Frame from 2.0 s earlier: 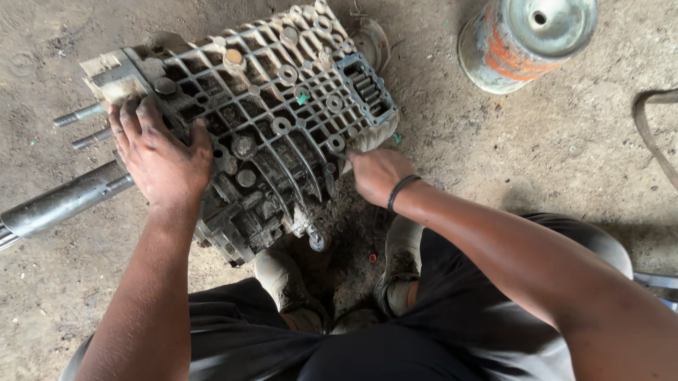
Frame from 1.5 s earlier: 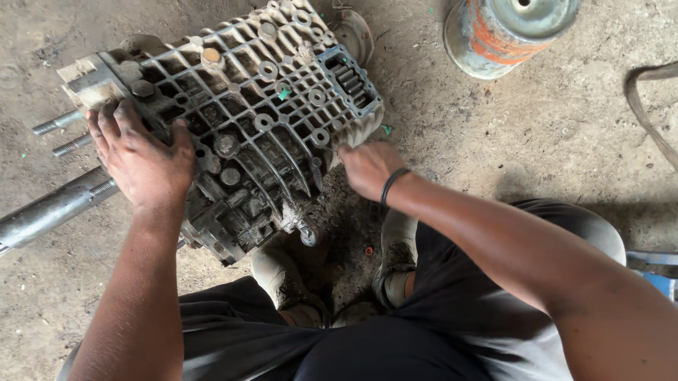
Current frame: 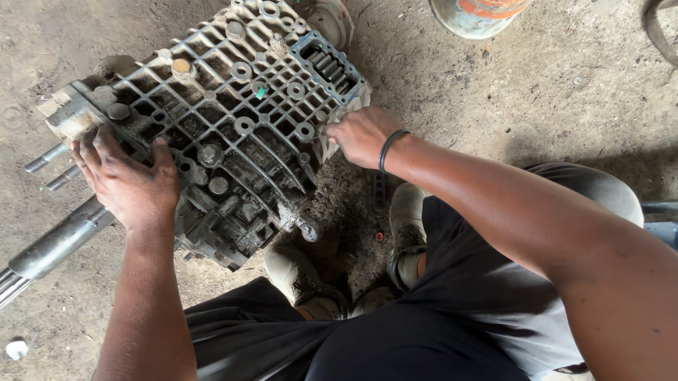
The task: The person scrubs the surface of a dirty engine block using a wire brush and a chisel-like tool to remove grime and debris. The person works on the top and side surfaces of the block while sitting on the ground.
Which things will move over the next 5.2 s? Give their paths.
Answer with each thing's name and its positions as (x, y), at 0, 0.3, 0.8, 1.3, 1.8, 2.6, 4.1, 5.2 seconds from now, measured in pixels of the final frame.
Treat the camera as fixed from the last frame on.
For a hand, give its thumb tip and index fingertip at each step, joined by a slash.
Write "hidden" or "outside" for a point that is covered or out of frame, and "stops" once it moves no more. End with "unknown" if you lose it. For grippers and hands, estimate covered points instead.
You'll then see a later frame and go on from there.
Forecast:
flat metal scraper blade with yellow end: hidden (392, 121) (388, 128) (387, 127) (390, 122) (386, 117) (384, 124) (371, 180)
right hand: (352, 135)/(342, 140) (360, 129)/(337, 129) (356, 131)/(337, 129) (345, 126)/(339, 119) (347, 126)/(337, 119) (349, 130)/(336, 128) (351, 137)/(348, 128) (327, 154)/(331, 149)

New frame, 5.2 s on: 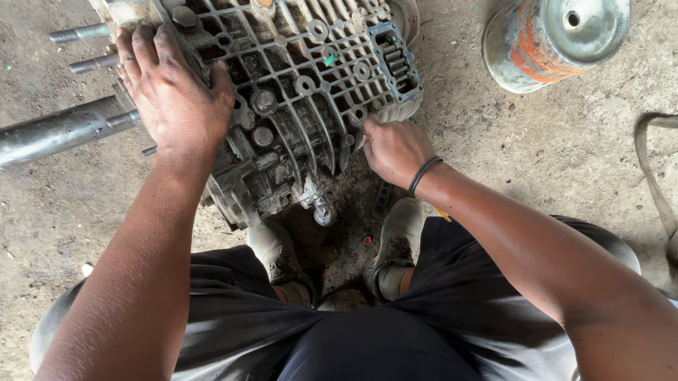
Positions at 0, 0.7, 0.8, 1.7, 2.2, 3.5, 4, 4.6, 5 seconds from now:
flat metal scraper blade with yellow end: (405, 177) (400, 176) (399, 174) (394, 165) (402, 138) hidden (383, 137) (388, 157) (391, 172)
right hand: (372, 137)/(375, 133) (366, 148)/(370, 149) (373, 143)/(372, 143) (361, 139)/(370, 140) (373, 133)/(384, 144) (379, 144)/(375, 140) (388, 132)/(371, 131) (366, 150)/(369, 154) (379, 151)/(374, 145)

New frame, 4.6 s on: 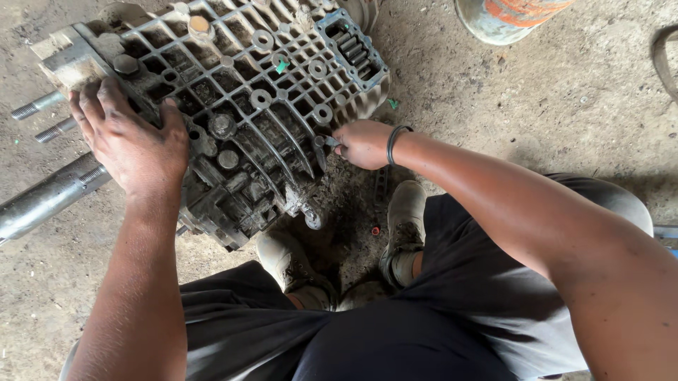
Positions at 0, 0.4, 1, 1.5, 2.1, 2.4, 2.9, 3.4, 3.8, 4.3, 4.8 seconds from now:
flat metal scraper blade with yellow end: (366, 151) (371, 166) (379, 189) (378, 191) (377, 193) (371, 199) (373, 194) (372, 187) (368, 179) (364, 186) (372, 182)
left hand: (158, 113)/(105, 87) (160, 115)/(102, 85) (158, 115)/(101, 90) (162, 114)/(97, 92) (162, 110)/(95, 84) (161, 110)/(92, 89) (161, 116)/(87, 90) (161, 118)/(101, 97) (161, 119)/(99, 98) (156, 121)/(89, 97) (164, 117)/(105, 101)
right hand: (341, 150)/(347, 152) (353, 149)/(349, 144) (347, 160)/(355, 156) (356, 148)/(344, 139) (341, 155)/(345, 164) (339, 158)/(347, 166) (337, 146)/(345, 168) (336, 142)/(347, 162) (340, 151)/(348, 166) (334, 158)/(345, 174) (341, 155)/(351, 169)

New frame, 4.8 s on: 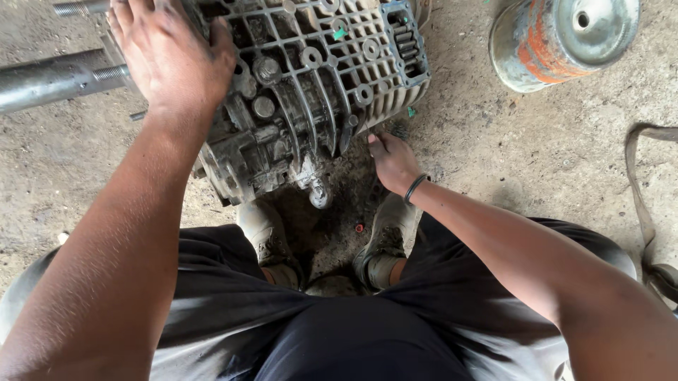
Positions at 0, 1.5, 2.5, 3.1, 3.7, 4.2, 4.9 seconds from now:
flat metal scraper blade with yellow end: (390, 171) (392, 173) (391, 175) (399, 165) (402, 155) (402, 139) (408, 129)
right hand: (370, 135)/(371, 153) (363, 128)/(373, 144) (367, 136)/(375, 148) (386, 113)/(389, 127) (375, 121)/(376, 130) (382, 115)/(383, 127) (384, 104)/(387, 120)

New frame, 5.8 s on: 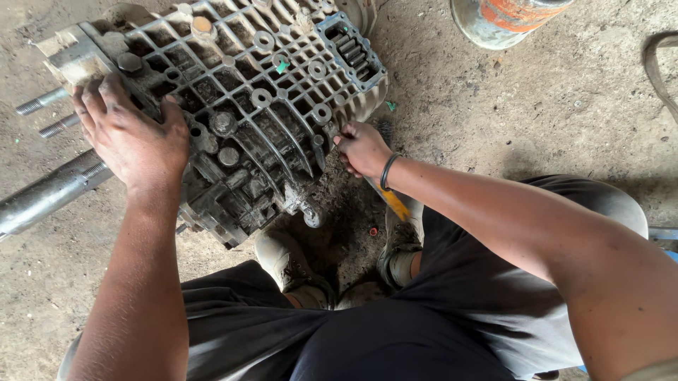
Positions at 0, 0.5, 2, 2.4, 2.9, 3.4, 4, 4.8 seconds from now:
flat metal scraper blade with yellow end: (369, 176) (357, 181) (358, 143) (361, 184) (348, 148) (376, 167) (365, 144) hidden
right hand: (335, 140)/(337, 146) (336, 144)/(335, 147) (340, 84)/(337, 94) (330, 146)/(333, 154) (312, 130)/(327, 139) (343, 147)/(342, 131) (338, 135)/(344, 139) (347, 136)/(356, 144)

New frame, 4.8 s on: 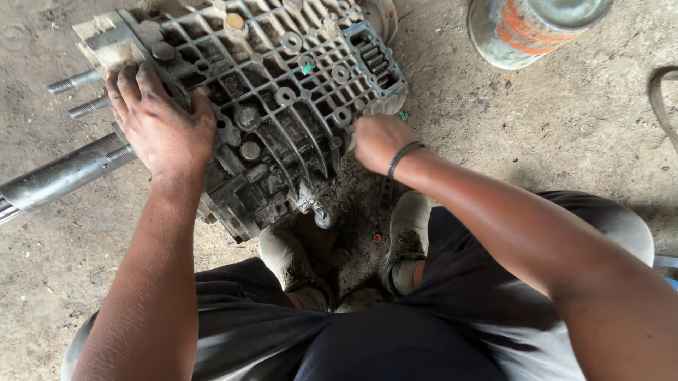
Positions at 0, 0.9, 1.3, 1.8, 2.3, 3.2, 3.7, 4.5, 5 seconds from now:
flat metal scraper blade with yellow end: hidden (376, 155) hidden hidden hidden (387, 179) (380, 164) hidden hidden
right hand: (364, 142)/(372, 151) (352, 144)/(360, 151) (354, 143)/(361, 149) (357, 139)/(365, 148) (355, 136)/(364, 146) (348, 138)/(357, 152) (351, 112)/(349, 123) (366, 139)/(374, 146) (371, 138)/(373, 139)

